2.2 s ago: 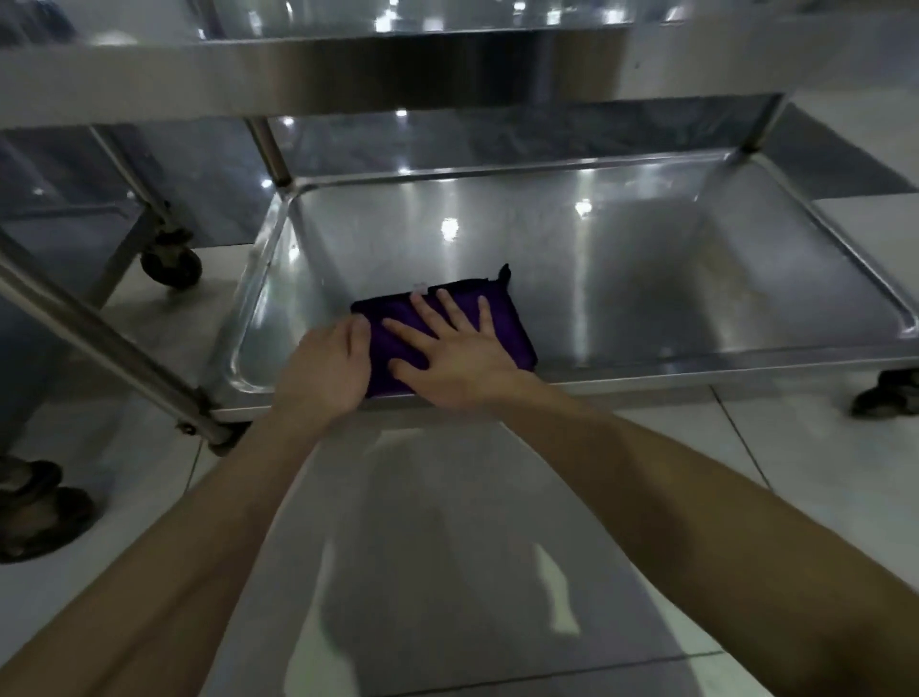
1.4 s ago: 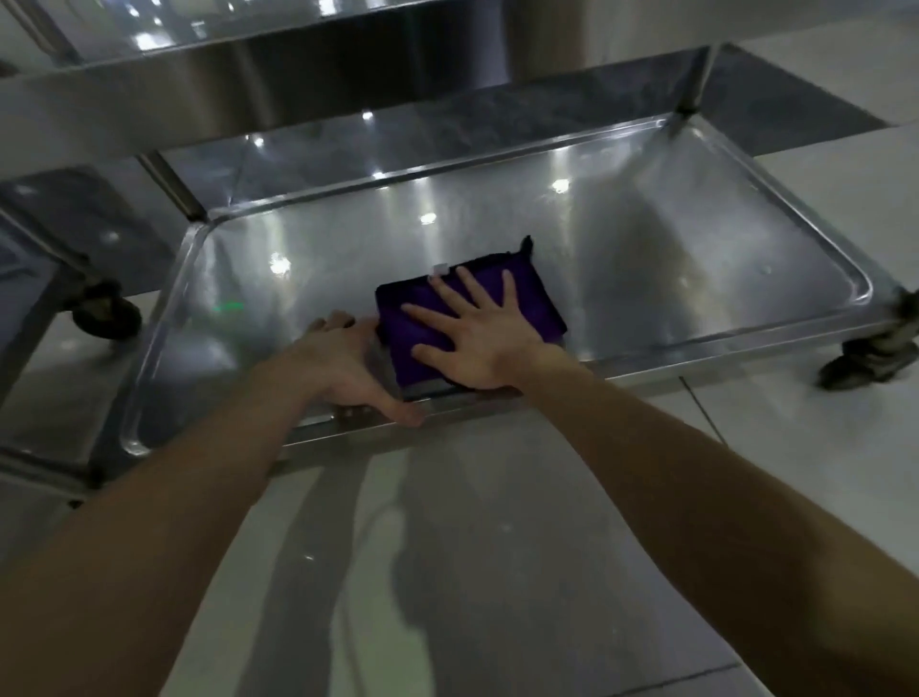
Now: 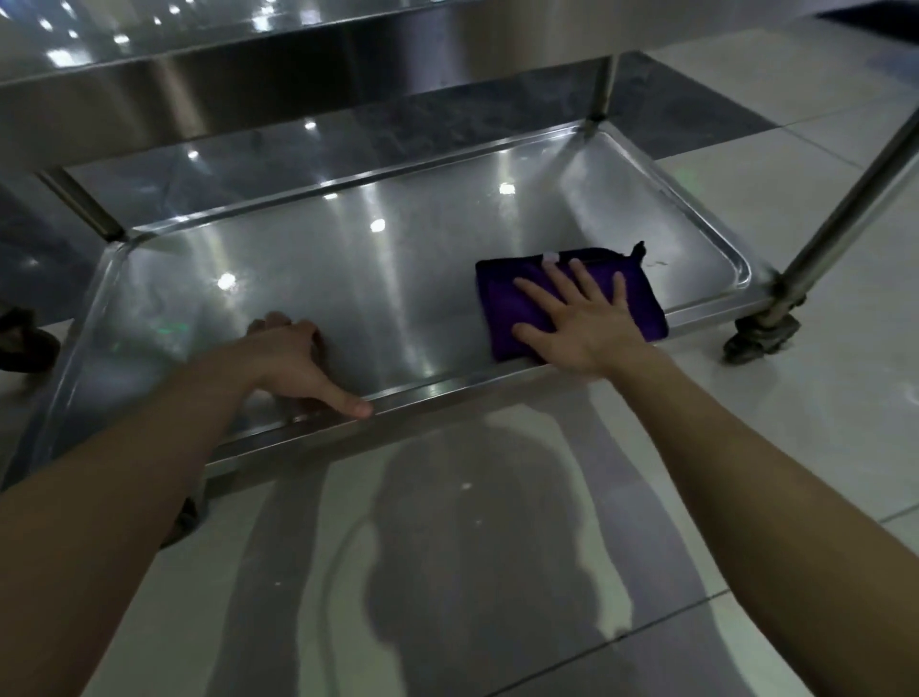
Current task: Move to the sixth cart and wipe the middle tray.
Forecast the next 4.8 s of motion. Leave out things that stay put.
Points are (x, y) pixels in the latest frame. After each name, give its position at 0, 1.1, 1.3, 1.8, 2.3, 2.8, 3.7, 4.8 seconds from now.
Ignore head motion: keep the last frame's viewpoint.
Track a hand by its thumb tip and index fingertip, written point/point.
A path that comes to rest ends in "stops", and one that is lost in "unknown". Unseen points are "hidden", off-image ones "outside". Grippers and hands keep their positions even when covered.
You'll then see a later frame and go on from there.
purple cloth: (569, 303) (520, 228) (659, 240) (586, 301) (636, 212) (549, 267) (522, 333) (500, 296)
left hand: (387, 413)/(331, 331) (482, 386)/(436, 289) (490, 382)/(440, 287) (493, 384)/(437, 295) (486, 381)/(439, 284) (493, 376)/(441, 280) (325, 506)/(245, 362) (329, 492)/(249, 357)
right hand: (517, 325)/(523, 279) (473, 235)/(476, 208) (604, 237)/(612, 209) (547, 321)/(532, 286) (576, 213)/(596, 186) (510, 285)/(495, 255) (472, 369)/(469, 314) (440, 323)/(451, 274)

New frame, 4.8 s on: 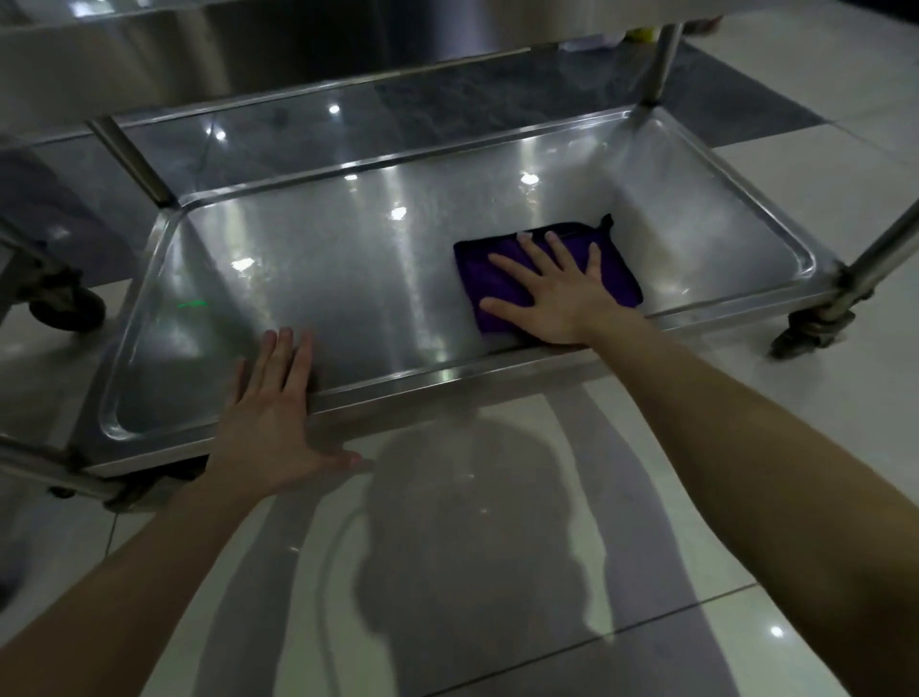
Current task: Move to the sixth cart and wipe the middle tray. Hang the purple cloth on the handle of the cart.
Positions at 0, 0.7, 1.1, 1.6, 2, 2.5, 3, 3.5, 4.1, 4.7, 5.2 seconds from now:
purple cloth: (547, 277) (393, 306) (392, 357) (351, 368) (209, 370) (186, 292) (191, 402) (155, 437) outside hidden hidden
left hand: (376, 458)/(301, 324) (365, 448)/(270, 320) (272, 449)/(197, 385) outside outside outside outside outside outside unknown
right hand: (488, 300)/(497, 253) (344, 341)/(337, 301) (343, 416)/(328, 351) (293, 428)/(290, 362) (114, 423)/(145, 363) (94, 333)/(129, 287) (185, 475)/(120, 431) (96, 446)/(89, 393) outside unknown

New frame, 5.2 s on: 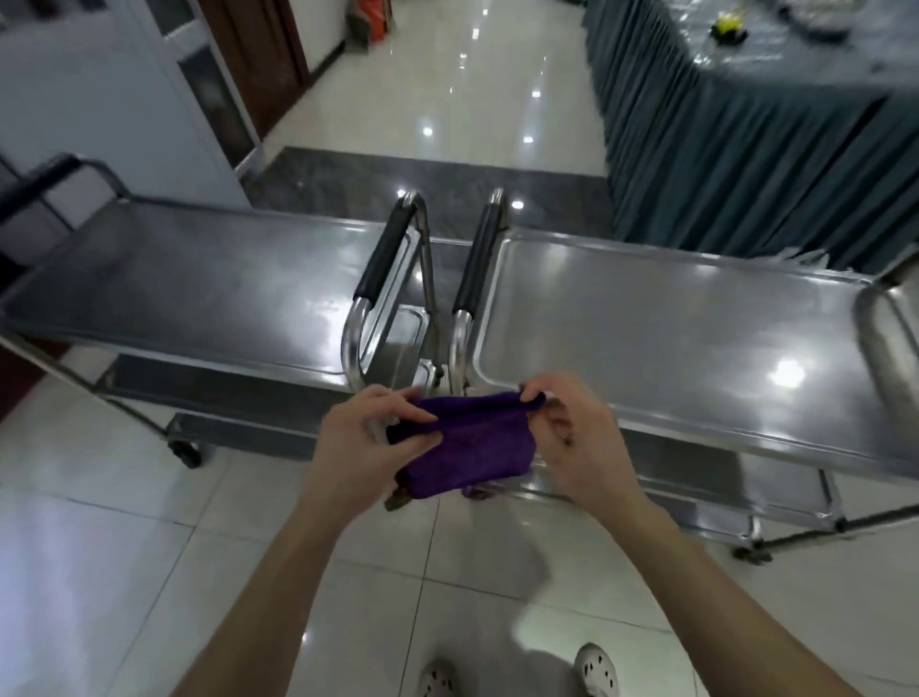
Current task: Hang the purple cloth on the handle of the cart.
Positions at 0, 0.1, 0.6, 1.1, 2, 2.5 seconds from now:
purple cloth: (467, 443) (444, 421) (349, 415) (349, 347) (387, 266) (397, 256)
left hand: (438, 443)/(436, 422) (422, 420)/(418, 396) (309, 465)/(327, 421) (287, 346)/(259, 300) (366, 252)/(362, 268) (401, 253)/(388, 259)
right hand: (543, 420)/(522, 401) (531, 397)/(515, 379) (363, 361)/(366, 356) (405, 308)/(406, 318) (391, 270)/(409, 288) (372, 299)/(383, 293)

